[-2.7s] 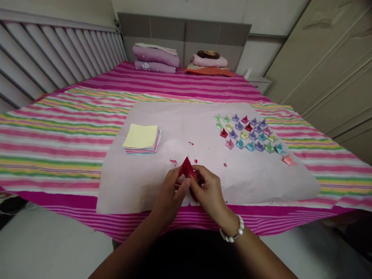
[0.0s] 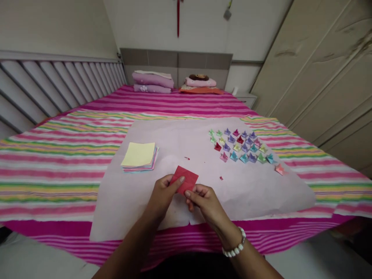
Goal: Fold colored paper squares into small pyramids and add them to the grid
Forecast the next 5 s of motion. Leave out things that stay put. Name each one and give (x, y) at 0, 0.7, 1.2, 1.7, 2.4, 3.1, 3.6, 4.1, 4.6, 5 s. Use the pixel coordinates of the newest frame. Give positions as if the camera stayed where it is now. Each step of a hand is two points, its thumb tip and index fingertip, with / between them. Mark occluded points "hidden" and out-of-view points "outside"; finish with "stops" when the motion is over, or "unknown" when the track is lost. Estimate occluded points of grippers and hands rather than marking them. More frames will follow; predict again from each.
red folded origami paper: (185, 179) (189, 166) (192, 175) (193, 176) (192, 177) (195, 176) (195, 179) (191, 179) (187, 183) (187, 185)
left hand: (186, 177)/(183, 186) (190, 172)/(190, 171) (189, 181)/(193, 177) (189, 182)/(193, 178) (191, 186)/(191, 181) (187, 188)/(190, 189) (187, 190)/(192, 191) (191, 190)/(187, 169) (188, 188)/(185, 186) (186, 189)/(187, 184)
right hand: (184, 191)/(188, 199) (198, 176)/(203, 163) (202, 177)/(203, 172) (204, 183)/(202, 181) (193, 188)/(195, 189) (195, 186)/(195, 188) (195, 189)/(195, 189) (193, 191)/(192, 191) (188, 195)/(188, 196) (193, 190)/(194, 173)

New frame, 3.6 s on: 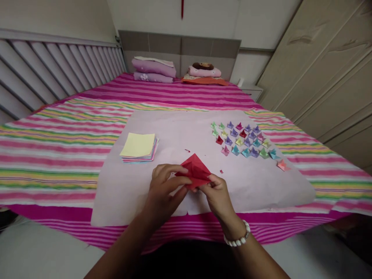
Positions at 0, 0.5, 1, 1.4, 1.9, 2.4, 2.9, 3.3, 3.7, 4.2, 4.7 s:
red folded origami paper: (195, 171) (190, 171) (186, 175) (186, 177) (186, 178) (187, 176) (188, 178) (189, 183) (188, 185) (188, 184) (186, 178)
left hand: (186, 183)/(191, 183) (190, 183)/(187, 161) (187, 180)/(184, 178) (185, 181)/(186, 176) (179, 186)/(193, 182) (186, 182)/(187, 179) (187, 183)/(188, 177) (187, 184)/(187, 184) (186, 183)/(186, 183) (183, 176)/(184, 177) (188, 180)/(187, 176)
right hand: (194, 182)/(194, 181) (192, 183)/(191, 184) (187, 187)/(187, 188) (192, 182)/(194, 165) (197, 177)/(192, 176) (191, 180)/(196, 180) (192, 182)/(194, 170) (191, 184)/(190, 179) (192, 182)/(194, 184) (190, 179)/(192, 184) (194, 177)/(195, 178)

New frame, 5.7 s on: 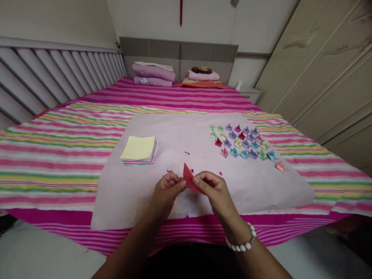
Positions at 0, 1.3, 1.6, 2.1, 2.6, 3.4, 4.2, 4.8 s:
red folded origami paper: (189, 179) (192, 183) (188, 180) (193, 177) (190, 182) (194, 168) (191, 177) (191, 171)
left hand: (187, 181)/(179, 181) (185, 181)/(183, 176) (190, 184)/(185, 173) (191, 187)/(184, 170) (189, 183)/(192, 172) (196, 172)/(195, 181) (192, 163)/(189, 175) (191, 176)/(189, 170)
right hand: (193, 177)/(194, 183) (192, 181)/(192, 180) (193, 182)/(188, 181) (197, 176)/(193, 176) (194, 179)/(190, 174) (194, 176)/(194, 174) (187, 179)/(189, 188) (190, 177)/(194, 188)

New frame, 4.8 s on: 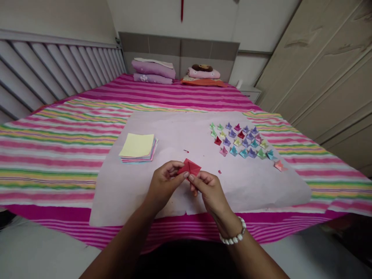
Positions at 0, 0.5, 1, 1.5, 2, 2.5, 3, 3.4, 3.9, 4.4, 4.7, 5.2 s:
red folded origami paper: (190, 169) (188, 175) (188, 177) (187, 178) (188, 178) (188, 179) (189, 178) (189, 172) (190, 171) (190, 174) (187, 179) (187, 171)
left hand: (190, 174)/(188, 168) (189, 177)/(190, 170) (186, 179)/(189, 174) (187, 177)/(189, 173) (186, 179)/(189, 174) (187, 179)/(187, 177) (190, 178)/(188, 180) (191, 179)/(191, 171) (189, 175)/(192, 169) (189, 175)/(189, 176) (187, 174)/(185, 178) (189, 174)/(190, 170)
right hand: (188, 175)/(192, 186) (193, 178)/(193, 167) (193, 179)/(192, 175) (189, 179)/(189, 175) (189, 179)/(191, 175) (190, 181)/(191, 177) (193, 182)/(191, 179) (192, 175)/(194, 170) (193, 173)/(191, 165) (191, 173)/(190, 178) (190, 176)/(191, 180) (195, 171)/(196, 174)

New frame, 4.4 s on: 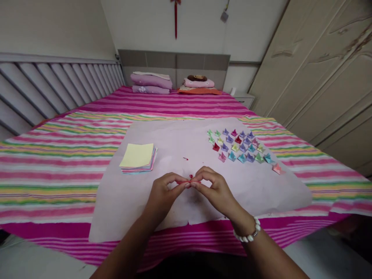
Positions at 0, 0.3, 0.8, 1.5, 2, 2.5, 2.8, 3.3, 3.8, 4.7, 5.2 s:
left hand: (189, 183)/(189, 184) (187, 183)/(185, 186) (190, 182)/(190, 178) (188, 184)/(184, 184) (184, 181)/(183, 175) (184, 184)/(189, 181) (184, 186)/(192, 182) (187, 187)/(190, 183) (189, 185)/(189, 184) (189, 182)/(183, 171) (187, 185)/(185, 181)
right hand: (191, 181)/(190, 186) (191, 184)/(192, 188) (195, 179)/(196, 182) (192, 181)/(193, 186) (192, 180)/(189, 182) (192, 182)/(185, 182) (194, 184)/(191, 182) (193, 183)/(189, 185) (186, 193)/(189, 198) (190, 185)/(189, 193) (195, 187)/(195, 173)

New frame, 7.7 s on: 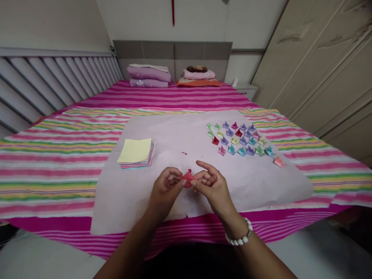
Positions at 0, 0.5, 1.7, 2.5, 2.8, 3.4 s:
left hand: (186, 181)/(183, 178) (186, 182)/(192, 175) (188, 184)/(188, 182) (188, 180)/(188, 185) (185, 178)/(186, 184) (186, 181)/(189, 180)
right hand: (191, 182)/(196, 163) (190, 182)/(196, 164) (192, 183)/(193, 186) (189, 181)/(192, 186) (190, 180)/(191, 184) (190, 176)/(192, 182)

